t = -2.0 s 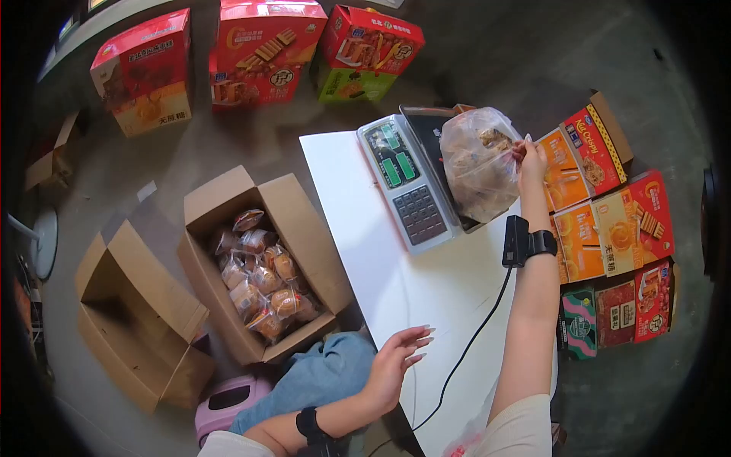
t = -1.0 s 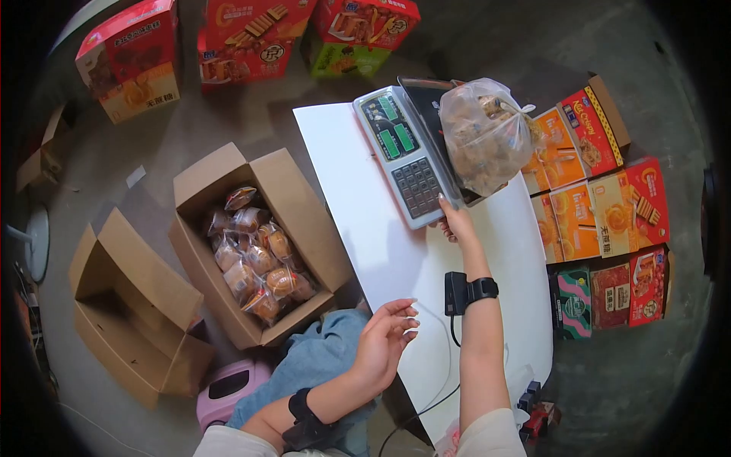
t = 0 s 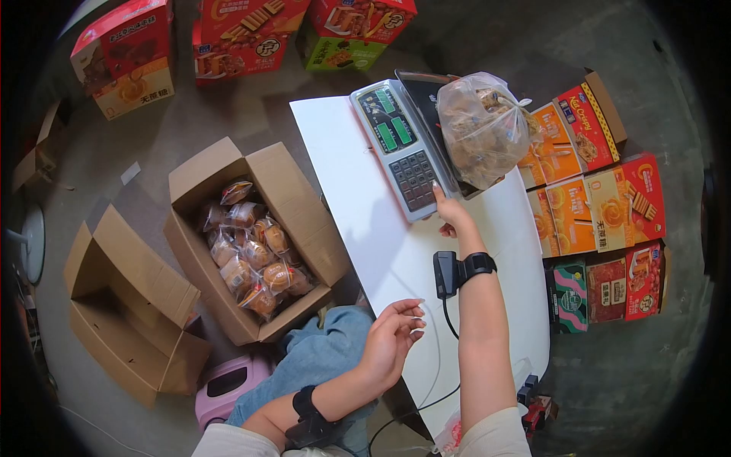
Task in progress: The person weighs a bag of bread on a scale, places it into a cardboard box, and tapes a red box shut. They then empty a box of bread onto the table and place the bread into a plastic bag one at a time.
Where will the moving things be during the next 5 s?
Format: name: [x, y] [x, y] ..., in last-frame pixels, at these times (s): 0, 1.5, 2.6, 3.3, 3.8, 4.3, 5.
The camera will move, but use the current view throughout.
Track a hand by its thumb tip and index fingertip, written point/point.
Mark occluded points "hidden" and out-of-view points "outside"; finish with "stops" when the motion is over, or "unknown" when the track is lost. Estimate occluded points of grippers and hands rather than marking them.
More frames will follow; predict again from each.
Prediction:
tied plastic bag of bread: [483, 129] [483, 129] [483, 129] [479, 125] [482, 128] [488, 166] [100, 372]
right hand: [434, 180]/[438, 215] [431, 184]/[446, 207] [537, 153]/[542, 175] [498, 99]/[513, 106] [515, 103]/[518, 110] [563, 88]/[569, 104] [75, 338]/[76, 331]

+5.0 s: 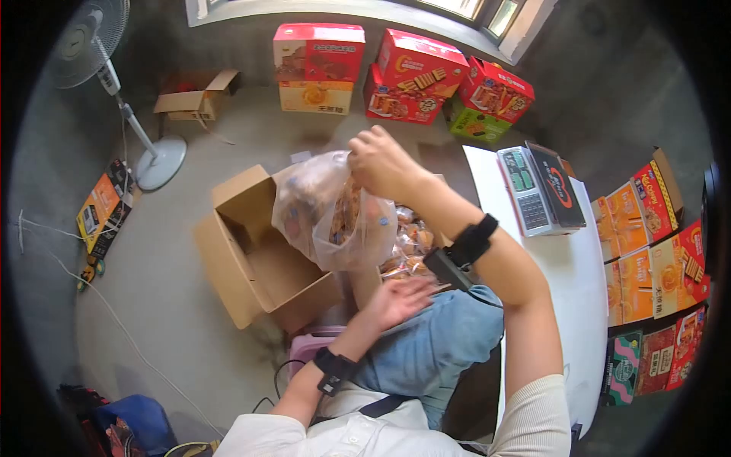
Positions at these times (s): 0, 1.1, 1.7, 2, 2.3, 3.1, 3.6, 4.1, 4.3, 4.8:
tied plastic bag of bread: [333, 213] [254, 247] [291, 255] [290, 257] [301, 267] stops
plain brown cardboard box: [270, 251] [270, 243] [287, 244] [288, 245] [293, 250] [387, 262] [387, 262] [387, 262] [387, 262] [315, 257]
left hand: [404, 282]/[421, 279] [294, 280]/[285, 268] [297, 282]/[289, 272] [276, 275]/[285, 270] [274, 282]/[288, 278] [380, 243]/[399, 229] [602, 396]/[614, 371] [470, 305]/[475, 303] [412, 287]/[410, 301] [335, 284]/[353, 297]
right hand: [358, 172]/[364, 169] [268, 269]/[271, 266] [296, 280]/[298, 277] [300, 274]/[302, 270] [307, 283]/[310, 279] [525, 317]/[512, 305] [549, 446]/[559, 448] [544, 419]/[553, 417] [540, 417]/[549, 414] [537, 404]/[544, 396]

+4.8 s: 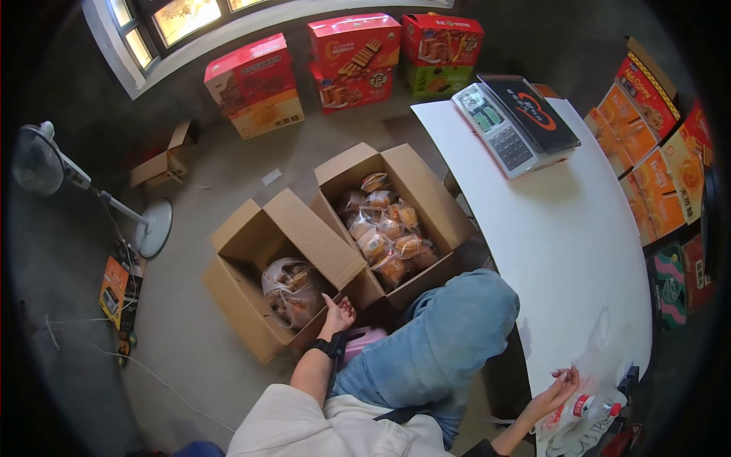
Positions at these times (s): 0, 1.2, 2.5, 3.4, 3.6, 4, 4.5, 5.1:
red carton with brown interior: [388, 224] [388, 224] [391, 224] [388, 216] [388, 217] [385, 216] [366, 194] [389, 125]
pile of wrapped bread buns: [386, 231] [386, 231] [386, 231] [383, 225] [380, 228] [377, 228] [365, 198] [391, 112]
left hand: [324, 291]/[346, 299] [310, 309]/[332, 318] [376, 280]/[376, 279] [364, 268]/[364, 270] [360, 270]/[360, 271] [355, 268]/[355, 269] [325, 229]/[326, 234] [267, 176]/[271, 181]
right hand: [564, 378]/[573, 366] [551, 341]/[560, 327] [552, 332]/[560, 321] [429, 217]/[433, 219] [430, 232]/[442, 233] [431, 244]/[445, 242] [428, 198]/[431, 203] [518, 200]/[519, 210]

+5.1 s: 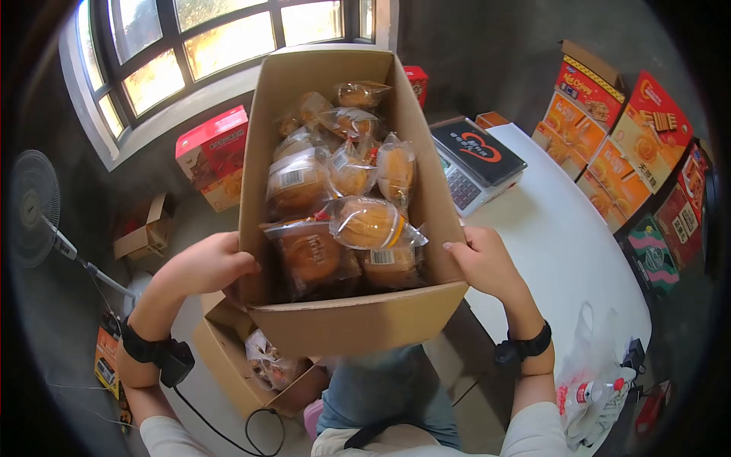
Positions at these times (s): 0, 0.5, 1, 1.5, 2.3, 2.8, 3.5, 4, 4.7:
red carton with brown interior: [343, 200] [444, 217] [500, 234] [516, 249] [552, 263] [562, 265] [562, 245] [564, 234] [566, 222]
pile of wrapped bread buns: [343, 189] [427, 198] [506, 215] [546, 255] hidden hidden hidden hidden hidden
left hand: [255, 261]/[257, 263] [353, 255]/[333, 262] [474, 235]/[454, 228] [537, 253]/[537, 242] [496, 239]/[490, 228] [539, 249]/[530, 245] [612, 249]/[594, 233] [621, 270]/[611, 232] [617, 277]/[619, 237]
right hand: [451, 245]/[457, 251] [529, 286]/[525, 290] [547, 313]/[570, 280] [542, 327]/[563, 306] [540, 340]/[543, 328] [541, 338]/[545, 327] [517, 319]/[524, 308] [504, 304]/[513, 295] [498, 291]/[507, 282]

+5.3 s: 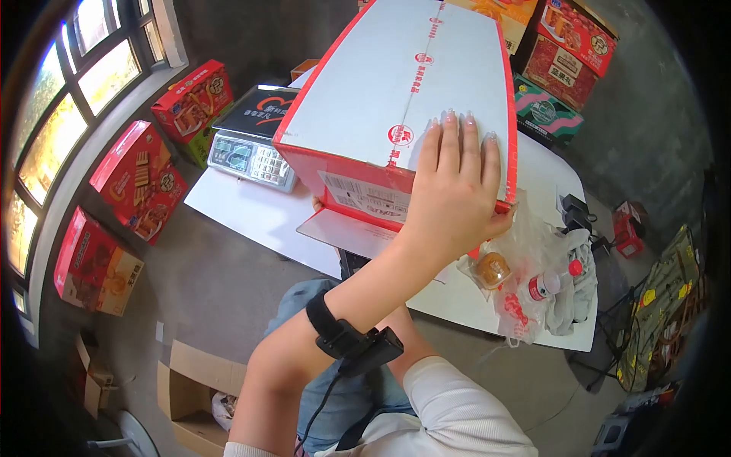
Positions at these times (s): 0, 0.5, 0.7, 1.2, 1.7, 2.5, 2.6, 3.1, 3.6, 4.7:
red carton with brown interior: [400, 123] [396, 110] [388, 111] [313, 117] [145, 227] [212, 292] [206, 291] [209, 309] [227, 318] [228, 318]
left hand: [503, 204]/[490, 142] [526, 187]/[515, 117] [527, 196]/[512, 118] [436, 298]/[342, 146] [114, 385]/[115, 369] [197, 399]/[199, 393] [199, 374]/[207, 371] [224, 357]/[232, 363] [241, 377]/[249, 382] [295, 285]/[305, 288]
right hand: [351, 240]/[360, 222] [345, 227]/[352, 206] [338, 226]/[346, 204] [304, 217]/[310, 190] [198, 226]/[194, 196] [225, 255]/[212, 241] [224, 258]/[210, 245] [206, 285]/[204, 274] [402, 344]/[403, 347] [364, 336]/[387, 327]

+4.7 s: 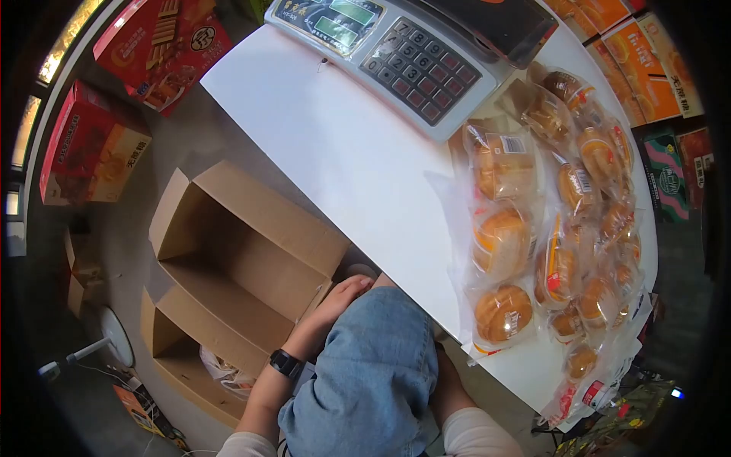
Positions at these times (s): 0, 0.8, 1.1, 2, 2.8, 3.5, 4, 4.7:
single wrapped bread bun: hidden [443, 360] [478, 416] [535, 402] [542, 381] stops
water bottle with red cap: [601, 396] [601, 396] [601, 396] [601, 396] [601, 396] [601, 396] [602, 396] [579, 393]
left hand: [366, 280]/[377, 284] [332, 303]/[350, 305] [284, 373]/[304, 364] outside outside outside outside outside/[517, 454]
right hand: [403, 318]/[430, 314] [436, 354]/[453, 341] [466, 416]/[489, 398] [506, 410]/[542, 397] [522, 394]/[565, 379] [530, 404]/[567, 394] [604, 435]/[616, 447] [586, 427]/[600, 421]

